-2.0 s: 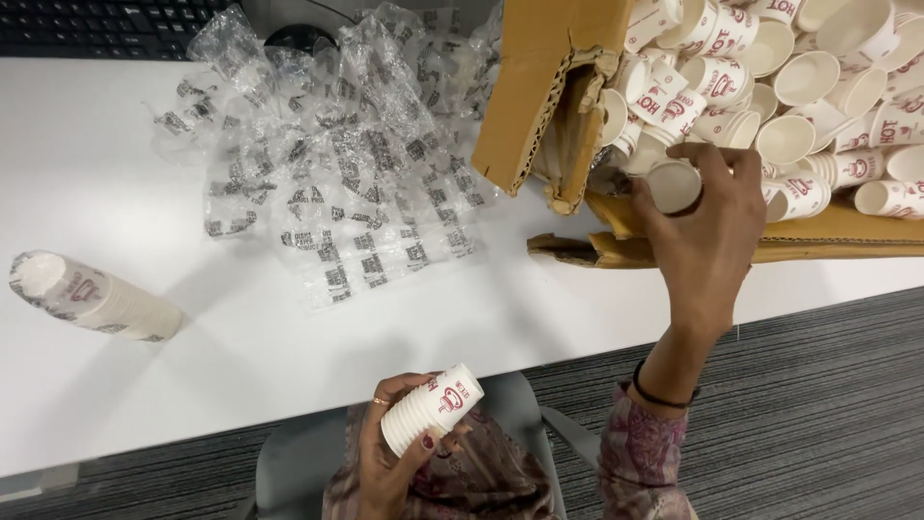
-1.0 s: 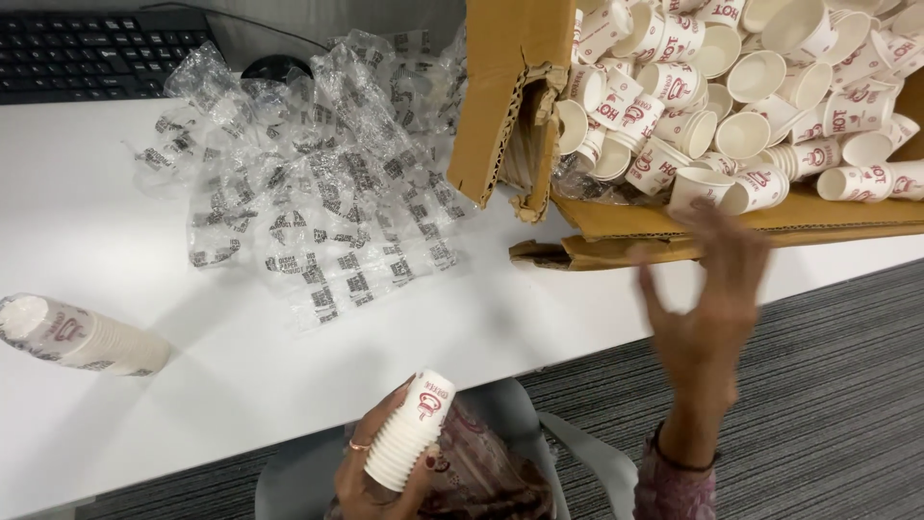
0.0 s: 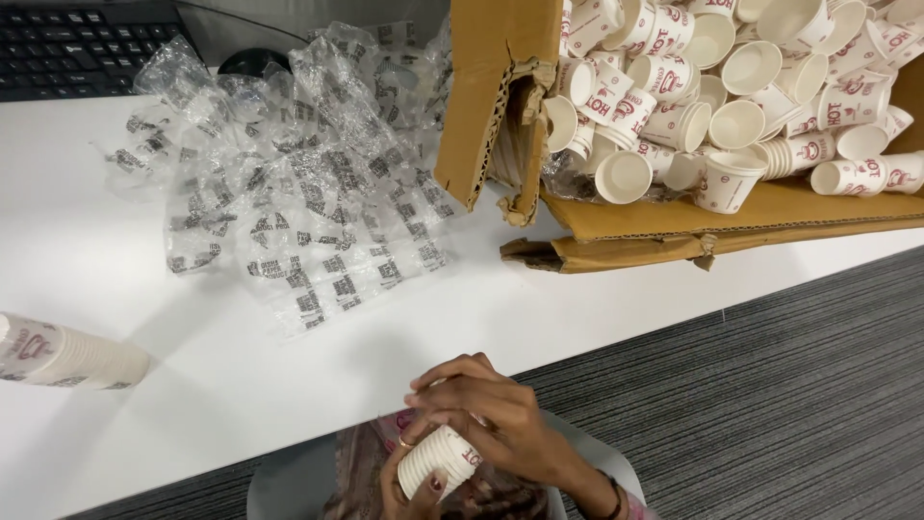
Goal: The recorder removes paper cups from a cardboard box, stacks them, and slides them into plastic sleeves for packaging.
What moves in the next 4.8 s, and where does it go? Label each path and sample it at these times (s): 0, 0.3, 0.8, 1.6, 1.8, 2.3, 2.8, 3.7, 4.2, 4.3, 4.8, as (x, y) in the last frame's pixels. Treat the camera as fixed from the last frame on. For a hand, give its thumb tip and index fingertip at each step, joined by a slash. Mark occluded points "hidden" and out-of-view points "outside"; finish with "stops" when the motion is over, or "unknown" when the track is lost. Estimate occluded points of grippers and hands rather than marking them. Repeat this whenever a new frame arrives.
tall stack of paper cups: (437, 462) (419, 441) (406, 439) (415, 459) (419, 452) (407, 448) (420, 454) (443, 466) (417, 476) (410, 471) (431, 450)
white printed paper cup: (624, 176) (624, 176) (619, 182) (449, 417) hidden hidden hidden hidden hidden hidden hidden
white printed paper cup: (728, 182) (728, 182) (728, 182) (728, 182) (728, 182) (721, 164) (473, 422) hidden hidden hidden hidden
white printed paper cup: hidden hidden hidden hidden hidden hidden hidden (569, 154) (562, 317) (507, 383) hidden
left hand: (440, 464)/(437, 414) (418, 448)/(413, 397) (401, 447)/(394, 405) (406, 471)/(390, 429) (398, 469)/(380, 427) (400, 459)/(384, 417) unknown
right hand: (428, 433)/(416, 423) (467, 419)/(457, 398) (628, 185)/(655, 148) (474, 442)/(467, 415) (515, 387)/(516, 365) (689, 185)/(731, 169) (467, 433)/(442, 389) (551, 171)/(562, 131) (564, 334)/(576, 299) (528, 376)/(485, 350) (561, 281)/(554, 219)

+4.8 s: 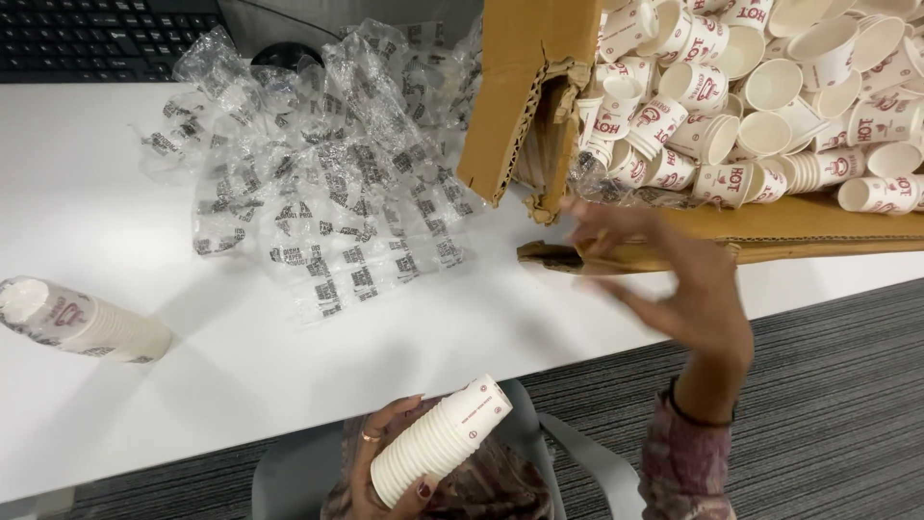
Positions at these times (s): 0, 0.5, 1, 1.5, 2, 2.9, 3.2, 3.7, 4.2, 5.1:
tall stack of paper cups: (439, 441) (422, 438) (430, 442) (427, 408) (427, 402) (448, 408) (442, 416) (452, 429) (426, 435) hidden
few nested paper cups: (705, 137) (704, 144) (480, 407) hidden hidden hidden hidden hidden hidden hidden
white printed paper cup: (655, 124) (655, 124) (655, 124) (647, 123) (664, 124) (485, 357) hidden hidden hidden hidden
white printed paper cup: hidden hidden hidden hidden hidden hidden hidden (604, 293) (470, 386) hidden
left hand: (426, 459)/(405, 402) (411, 456)/(393, 404) (420, 447)/(403, 396) (405, 425)/(401, 380) (393, 428)/(404, 381) (417, 446)/(427, 388) (398, 450)/(417, 395) (403, 461)/(420, 406) (402, 463)/(414, 413) unknown
right hand: (584, 277)/(581, 215) (663, 165)/(695, 163) (511, 424)/(480, 372) (626, 132)/(643, 117) (634, 136)/(671, 110) (505, 371)/(501, 337) (652, 169)/(657, 152) (613, 294)/(620, 261) (492, 395)/(482, 342) (560, 340)/(579, 284)

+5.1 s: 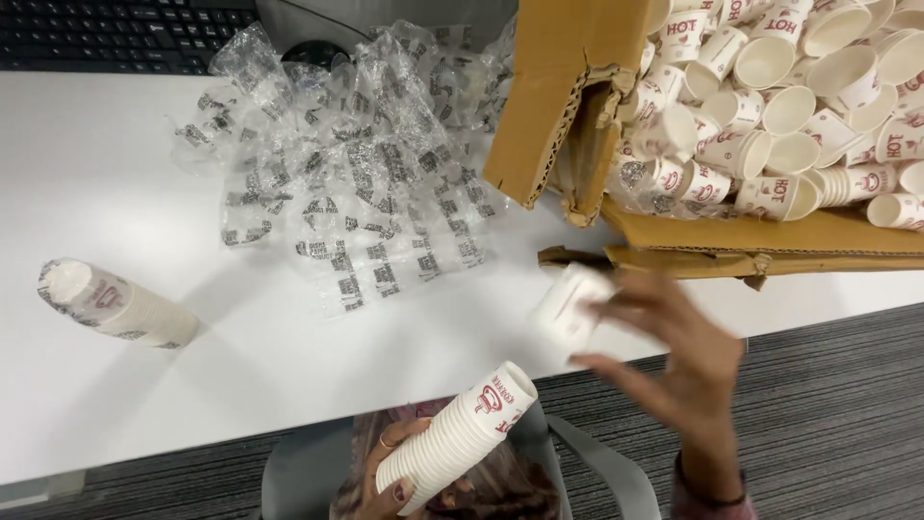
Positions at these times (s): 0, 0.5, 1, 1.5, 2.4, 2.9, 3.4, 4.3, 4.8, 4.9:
tall stack of paper cups: hidden hidden (443, 441) (435, 411) (468, 422) hidden hidden (476, 448) stops
white printed paper cup: hidden (683, 177) (703, 237) (465, 349) hidden hidden hidden hidden hidden hidden
clear printed plastic sleeve: hidden hidden hidden hidden (346, 249) (346, 249) (335, 267) (318, 328) (325, 340) (326, 340)
right hand: (583, 346)/(605, 292) (613, 303)/(615, 285) (693, 242)/(715, 218) (491, 358)/(478, 330) (472, 483)/(470, 378) unknown

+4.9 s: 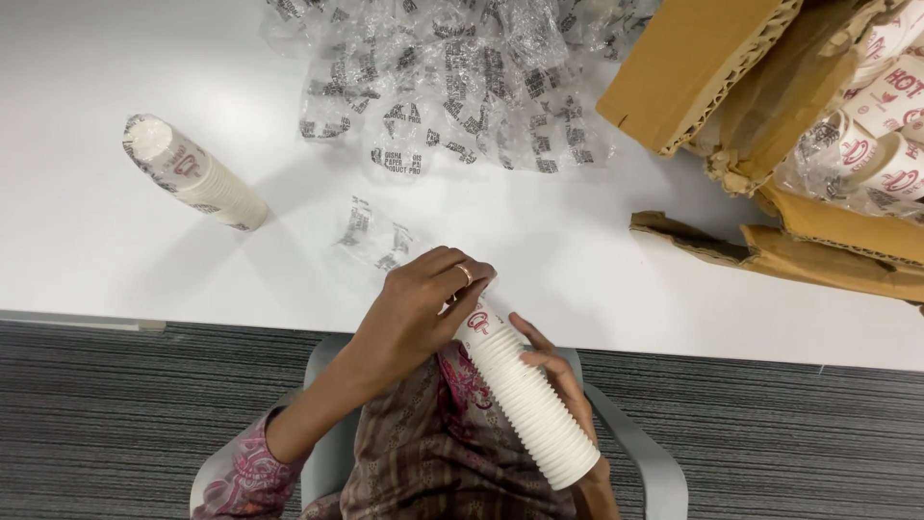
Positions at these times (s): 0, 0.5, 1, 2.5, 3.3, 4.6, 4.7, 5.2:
tall stack of paper cups: (525, 394) (540, 397) (550, 398) (532, 378) (532, 340) (507, 294) (514, 298) (522, 313)
clear printed plastic sleeve: (390, 248) (477, 209) (510, 210) (446, 215) (518, 253) (511, 299) (517, 298) (525, 308)
left hand: (477, 290)/(486, 273) (502, 318)/(514, 300) (514, 333)/(520, 313) (483, 350)/(482, 340) (515, 372)/(514, 359) (483, 357)/(524, 328) (494, 362)/(528, 330) (509, 393)/(517, 333)
right hand: (517, 404)/(520, 356) (524, 386)/(546, 330) (532, 383)/(557, 326) (506, 432)/(555, 326) (527, 382)/(567, 354) (532, 388)/(533, 350) (523, 384)/(532, 347) (528, 363)/(541, 351)

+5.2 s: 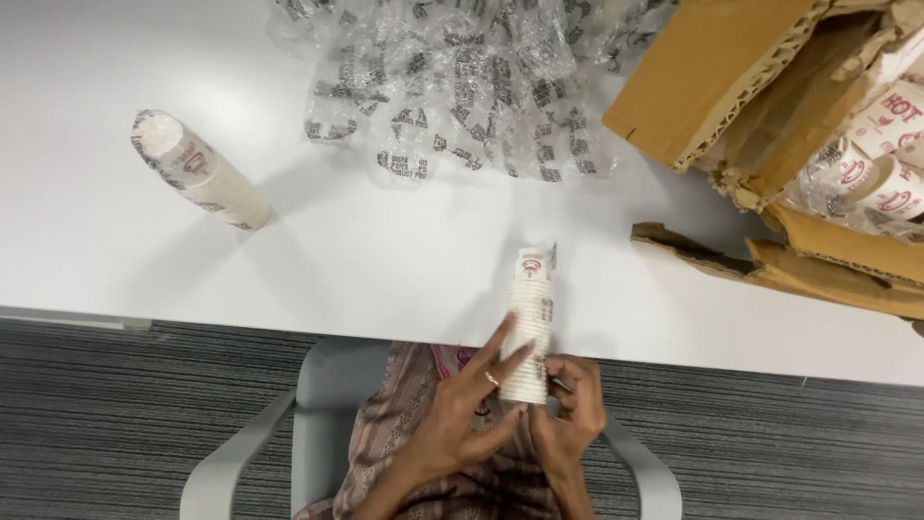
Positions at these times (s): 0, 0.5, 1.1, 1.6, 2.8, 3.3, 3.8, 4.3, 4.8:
tall stack of paper cups: (528, 325) (304, 301) (138, 218) (197, 247) stops
clear printed plastic sleeve: (531, 321) (304, 301) (134, 217) (197, 247) stops
white printed paper cup: hidden hidden hidden hidden hidden hidden (499, 406) (531, 361) (498, 382)
white printed paper cup: hidden hidden hidden hidden outside outside outside (563, 351) hidden
white printed paper cup: hidden hidden hidden hidden hidden hidden (892, 245) (774, 225) (774, 225)
left hand: (513, 404)/(523, 345) (358, 333)/(312, 295) (213, 251)/(138, 238) unknown
right hand: (530, 375)/(543, 363) (469, 402)/(494, 367) (523, 388)/(521, 377) outside (907, 232)/outside outside outside (576, 382)/(567, 377) (710, 248)/(781, 216)

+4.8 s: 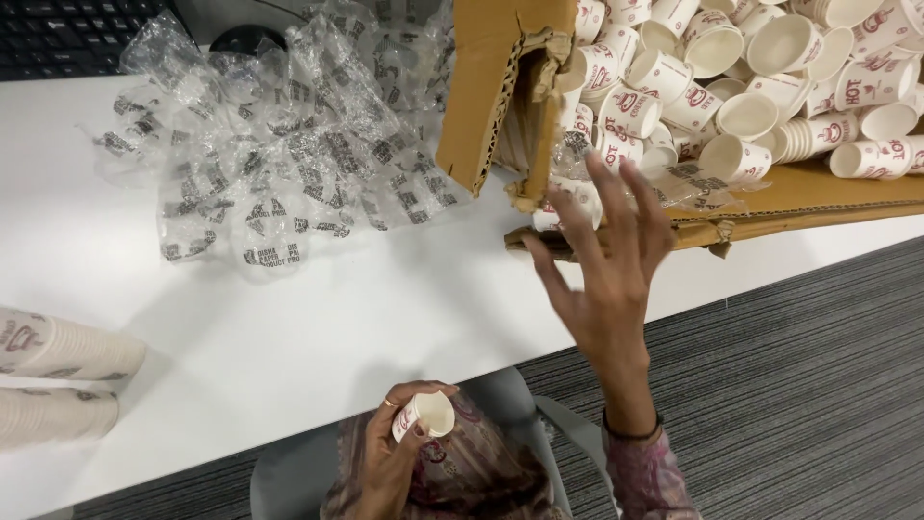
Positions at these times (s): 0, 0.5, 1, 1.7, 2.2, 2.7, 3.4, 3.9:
white printed paper cup: (423, 419) (420, 418) (426, 423) (425, 397) (416, 414) (419, 429) (386, 427) (389, 427)
white printed paper cup: (566, 207) (788, 186) hidden hidden hidden hidden hidden hidden
white printed paper cup: hidden hidden hidden (889, 153) (449, 400) hidden hidden hidden
crumpled clear plastic sleeve: (676, 185) (756, 163) (779, 175) (779, 175) (779, 175) (779, 175) (389, 153) (414, 176)
left hand: (425, 413)/(436, 389) (417, 414)/(433, 391) (428, 414)/(440, 393) (430, 396)/(432, 363) (429, 408)/(432, 367) (419, 423)/(440, 393) (379, 415)/(396, 391) (382, 417)/(396, 392)
right hand: (532, 240)/(563, 201) (743, 194)/(801, 185) (619, 161)/(645, 103) (902, 198)/(872, 176) (463, 415)/(447, 416) (692, 202)/(709, 167) (455, 261)/(399, 224) (623, 144)/(665, 125)

